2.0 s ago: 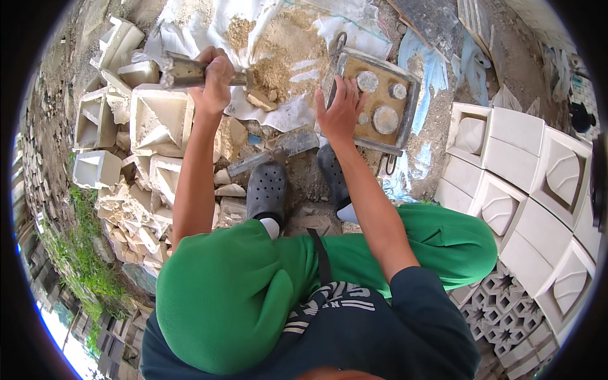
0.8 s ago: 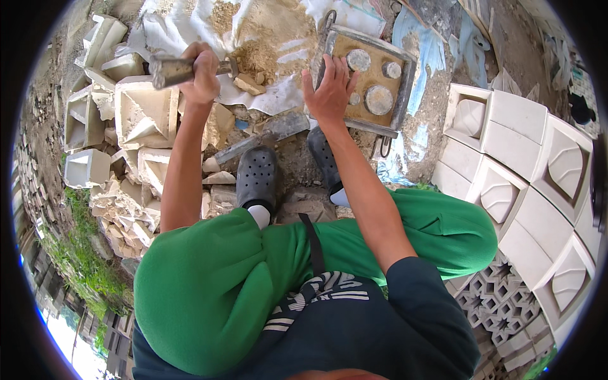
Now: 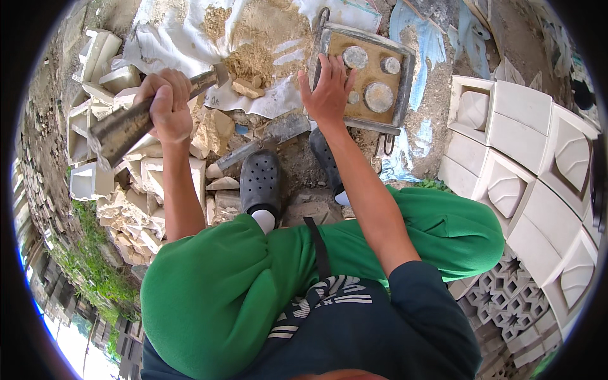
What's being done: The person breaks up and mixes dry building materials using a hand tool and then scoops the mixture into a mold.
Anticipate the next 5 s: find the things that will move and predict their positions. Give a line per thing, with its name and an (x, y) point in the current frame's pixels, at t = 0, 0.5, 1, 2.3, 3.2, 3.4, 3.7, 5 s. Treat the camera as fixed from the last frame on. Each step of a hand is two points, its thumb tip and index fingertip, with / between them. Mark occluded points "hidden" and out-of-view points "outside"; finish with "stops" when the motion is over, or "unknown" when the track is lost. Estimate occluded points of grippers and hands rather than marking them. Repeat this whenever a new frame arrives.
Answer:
metal tamping bar: (157, 107) (159, 123) (168, 109) (161, 112) (169, 81) (153, 75) (182, 62) (244, 49)
left hand: (166, 85)/(167, 103) (165, 110)/(167, 120) (185, 87)/(185, 101) (179, 89)/(179, 103) (180, 64)/(182, 77) (169, 53)/(174, 69) (194, 48)/(197, 63) (256, 99)/(238, 85)

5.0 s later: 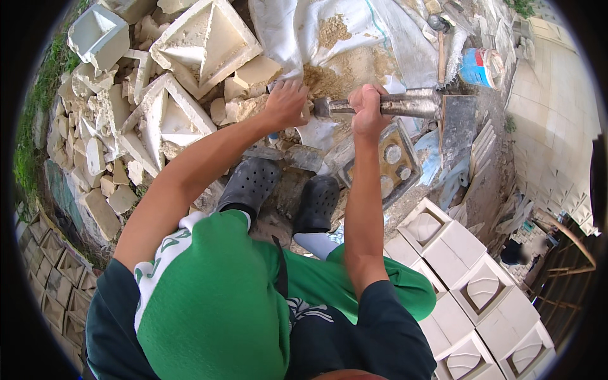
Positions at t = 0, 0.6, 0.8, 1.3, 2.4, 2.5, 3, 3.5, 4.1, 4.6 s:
metal tamping bar: (378, 105) (376, 114) (406, 146) (399, 144) (368, 122) (376, 119) (381, 120) (399, 124) (374, 83) (366, 84)
left hand: (306, 116)/(302, 93) (293, 115)/(292, 91) (291, 118)/(290, 93) (279, 118)/(289, 90) stops
right hand: (367, 86)/(366, 103) (372, 98)/(370, 116) (404, 121)/(395, 139) (396, 122)/(392, 143) (357, 99)/(353, 116) (365, 99)/(362, 118) (373, 93)/(369, 110) (392, 97)/(389, 117) (367, 60)/(365, 76) (357, 64)/(353, 78)

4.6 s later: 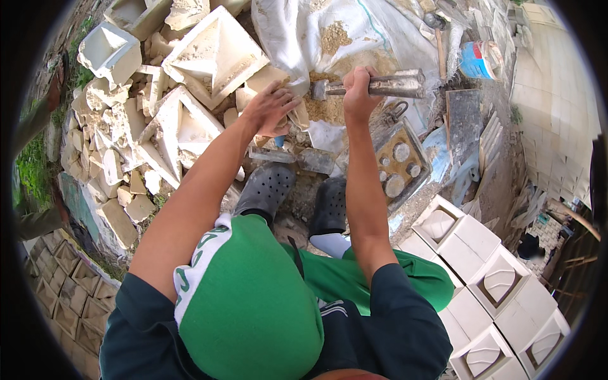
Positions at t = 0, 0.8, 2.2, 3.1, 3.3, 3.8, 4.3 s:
metal tamping bar: (368, 86) (386, 99) (375, 96) (371, 91) (397, 109) (382, 99) (381, 107)
right hand: (357, 68)/(355, 82) (376, 81)/(373, 95) (368, 78)/(369, 90) (363, 75)/(362, 90) (384, 83)/(385, 100) (365, 81)/(367, 98) (374, 85)/(373, 100)

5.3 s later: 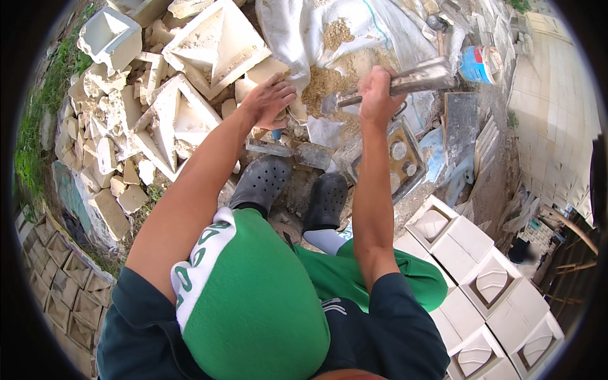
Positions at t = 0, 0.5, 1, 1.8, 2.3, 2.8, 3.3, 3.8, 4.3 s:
metal tamping bar: (387, 87) (395, 88) (397, 95) (399, 94) (406, 102) (394, 118) (374, 107) (394, 140) (379, 109)
right hand: (375, 70)/(378, 82) (385, 64)/(385, 78) (391, 72)/(391, 89) (398, 72)/(395, 88) (398, 80)/(398, 98) (391, 97)/(388, 113) (367, 89)/(370, 104) (393, 117)/(388, 129) (382, 93)/(378, 105)

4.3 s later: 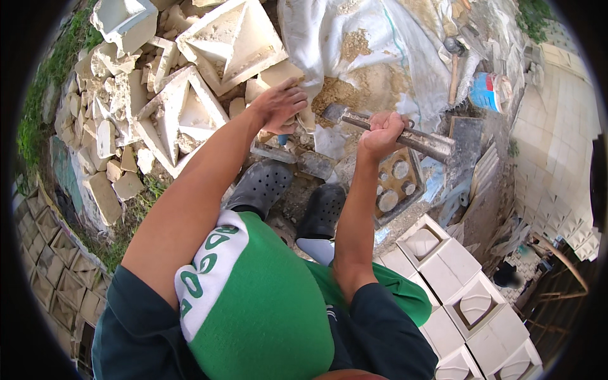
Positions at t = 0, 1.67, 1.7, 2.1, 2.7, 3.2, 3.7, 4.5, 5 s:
metal tamping bar: (389, 130) (387, 107) (389, 106) (389, 116) (395, 119) (413, 128) (412, 131) (395, 124) (408, 132)
right hand: (395, 115)/(390, 126) (386, 90)/(387, 107) (383, 87)/(384, 104) (393, 99)/(390, 112) (391, 99)/(392, 115) (420, 111)/(416, 127) (409, 112)/(406, 127) (386, 98)/(386, 114) (410, 111)/(406, 124)

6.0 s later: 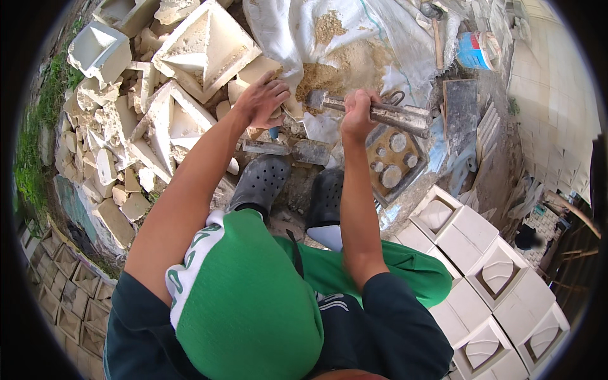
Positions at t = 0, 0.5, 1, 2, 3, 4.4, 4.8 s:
metal tamping bar: (369, 110) (382, 112) (379, 89) (399, 108) (370, 62) (390, 83) (381, 81)
right hand: (365, 91)/(365, 105) (379, 97)/(382, 110) (370, 71)/(374, 85) (397, 89)/(395, 102) (356, 47)/(360, 58) (380, 63)/(379, 73) (369, 60)/(370, 73)

